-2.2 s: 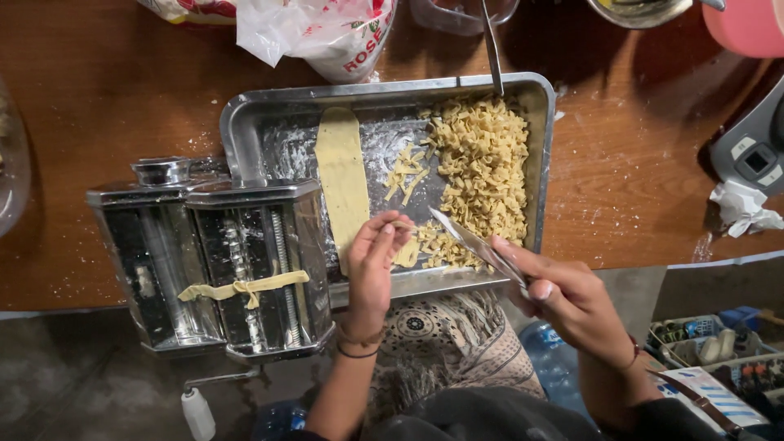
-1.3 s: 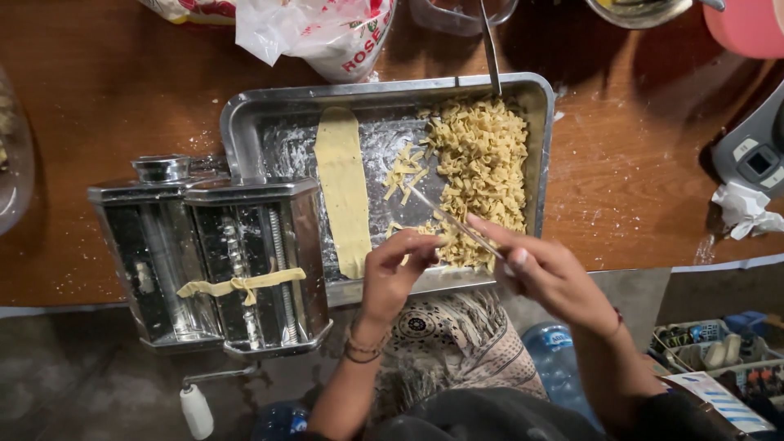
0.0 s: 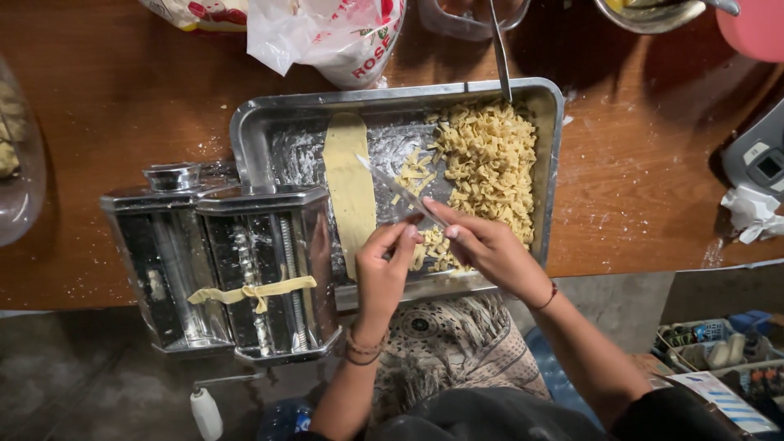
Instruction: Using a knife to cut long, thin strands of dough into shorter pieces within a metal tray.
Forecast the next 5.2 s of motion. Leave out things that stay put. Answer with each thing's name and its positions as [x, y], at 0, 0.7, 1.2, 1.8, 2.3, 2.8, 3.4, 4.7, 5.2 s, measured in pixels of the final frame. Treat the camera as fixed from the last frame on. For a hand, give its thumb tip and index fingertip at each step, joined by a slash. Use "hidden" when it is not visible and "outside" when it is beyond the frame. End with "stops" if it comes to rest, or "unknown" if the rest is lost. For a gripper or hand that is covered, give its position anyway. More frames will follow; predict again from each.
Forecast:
steel kitchen knife: [414, 202] [416, 222] [434, 217] [419, 212] [417, 236] [436, 206] [412, 233] [411, 234] [424, 246]
thin dough strand: [416, 235] [415, 248] [422, 245] [421, 239] [417, 224] [424, 237] [413, 253] [419, 256] [401, 258]
left hand: [413, 230]/[421, 235] [414, 231]/[427, 239] [422, 238]/[428, 230] [414, 232]/[423, 227] [416, 239]/[423, 240] [417, 230]/[425, 221] [413, 238]/[423, 241] [420, 242]/[425, 217] [425, 245]/[429, 234]
right hand: [448, 230]/[429, 210] [446, 243]/[424, 224] [467, 238]/[446, 211] [451, 238]/[435, 217] [446, 251]/[422, 220] [461, 221]/[437, 200] [448, 253]/[425, 228] [449, 257]/[429, 226] [456, 261]/[436, 220]

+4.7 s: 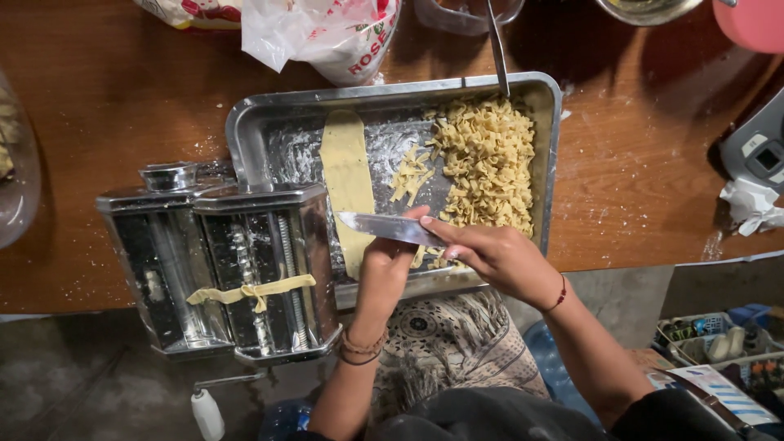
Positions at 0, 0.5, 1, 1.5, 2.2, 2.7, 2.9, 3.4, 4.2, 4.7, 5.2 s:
steel kitchen knife: [410, 232] [423, 243] [415, 243] [435, 217] [413, 233] [435, 204] [414, 235] [409, 245] [411, 248] [422, 232] [422, 243]
thin dough strand: [419, 254] [401, 256] [419, 260] [405, 251] [399, 248] [419, 242] [392, 249] [393, 254] [395, 261] [402, 251] [401, 255]
left hand: [419, 239]/[425, 214] [425, 243]/[428, 231] [427, 247]/[431, 230] [428, 242]/[431, 236] [419, 247]/[419, 237] [419, 227]/[426, 217] [416, 240]/[415, 229] [416, 244]/[419, 233] [422, 254]/[421, 237] [420, 248]/[421, 240] [422, 248]/[423, 233]
right hand: [449, 254]/[428, 223] [456, 258]/[436, 217] [452, 261]/[429, 230] [474, 236]/[449, 213] [448, 254]/[431, 216] [464, 223]/[445, 194] [448, 250]/[426, 218] [447, 262]/[423, 232] [446, 261]/[426, 224] [461, 253]/[442, 229] [456, 257]/[438, 215]

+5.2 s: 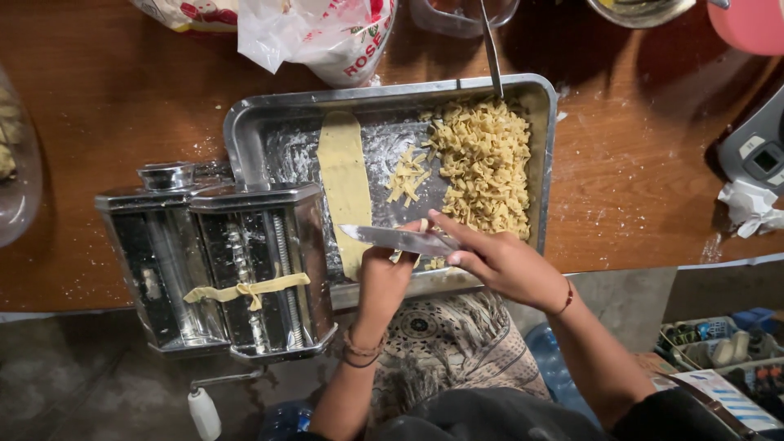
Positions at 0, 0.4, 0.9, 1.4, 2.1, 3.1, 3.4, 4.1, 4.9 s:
steel kitchen knife: [416, 243] [411, 219] [434, 191] [450, 185] [471, 182] [381, 259] [346, 261] [281, 265] [273, 232]
thin dough strand: [397, 255] [397, 249] [409, 201] [421, 194] hidden hidden hidden hidden hidden
left hand: [418, 248]/[419, 234] [415, 238]/[421, 239] [414, 213]/[421, 205] [424, 208]/[425, 193] [396, 235]/[413, 217] [187, 350]/[196, 325] [159, 336]/[155, 310] [175, 321]/[171, 327] [173, 325]/[168, 326]
right hand: [450, 257]/[433, 215] [444, 246]/[426, 219] [471, 218]/[446, 195] [489, 216]/[463, 191] [512, 213]/[484, 189] [363, 307]/[400, 305] [327, 313]/[347, 316] [269, 324]/[277, 314] [277, 304]/[290, 308]

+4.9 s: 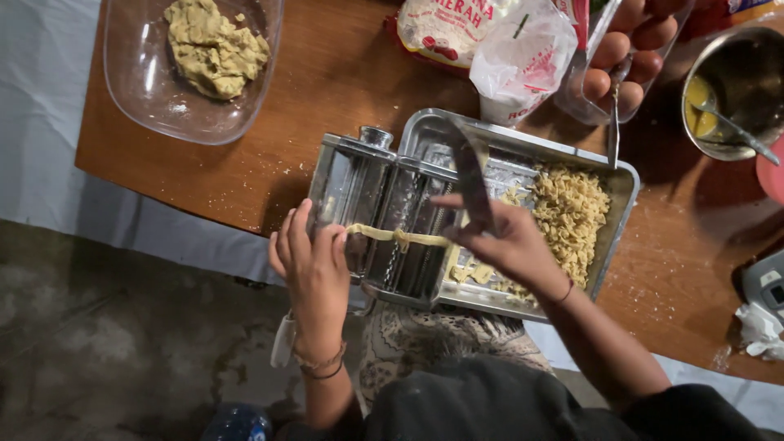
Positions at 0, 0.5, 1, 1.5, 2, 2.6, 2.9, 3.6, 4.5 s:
steel kitchen knife: [474, 184] [609, 131] [462, 179] [470, 156] [482, 155] [504, 145] [511, 138] [605, 142] [757, 152]
long thin dough strand: [399, 236] [414, 236] [427, 235] [414, 233] [417, 234] [422, 235] [430, 231] [455, 235] [525, 216]
left hand: [346, 234]/[340, 234] [379, 239]/[382, 230] [424, 246]/[413, 209] [420, 245]/[405, 221] [417, 240]/[413, 234] [415, 243]/[416, 240] [419, 247]/[417, 245] [371, 239]/[374, 233] [284, 255]/[286, 248]
right hand: [452, 237]/[458, 244] [544, 190]/[539, 153] [446, 248]/[435, 225] [429, 236]/[429, 185] [432, 235]/[434, 207] [430, 239]/[445, 156] [441, 235]/[448, 158] [518, 214]/[509, 196] [672, 207]/[666, 138]

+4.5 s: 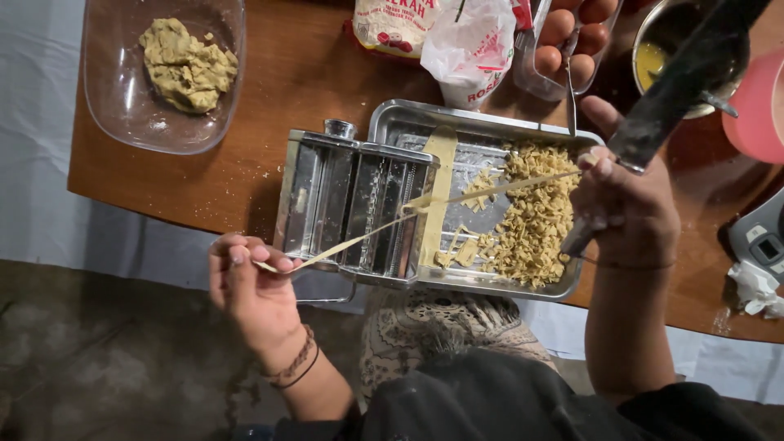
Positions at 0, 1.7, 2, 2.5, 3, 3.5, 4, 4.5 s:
steel kitchen knife: [662, 104] hidden outside [744, 196] [609, 150] [566, 161] [492, 199] [495, 178]
long thin dough strand: [472, 195] hidden [630, 229] [591, 273] [537, 209] [512, 209] [486, 221] [487, 207]
thin looped dough strand: [337, 249] [353, 205] stops
left hand: [245, 252]/[247, 247] [376, 240]/[397, 221] [410, 247]/[421, 221] [563, 283]/[563, 236] [529, 228]/[537, 218] [500, 212]/[506, 209] [483, 204]/[489, 204] [483, 202]/[487, 200]

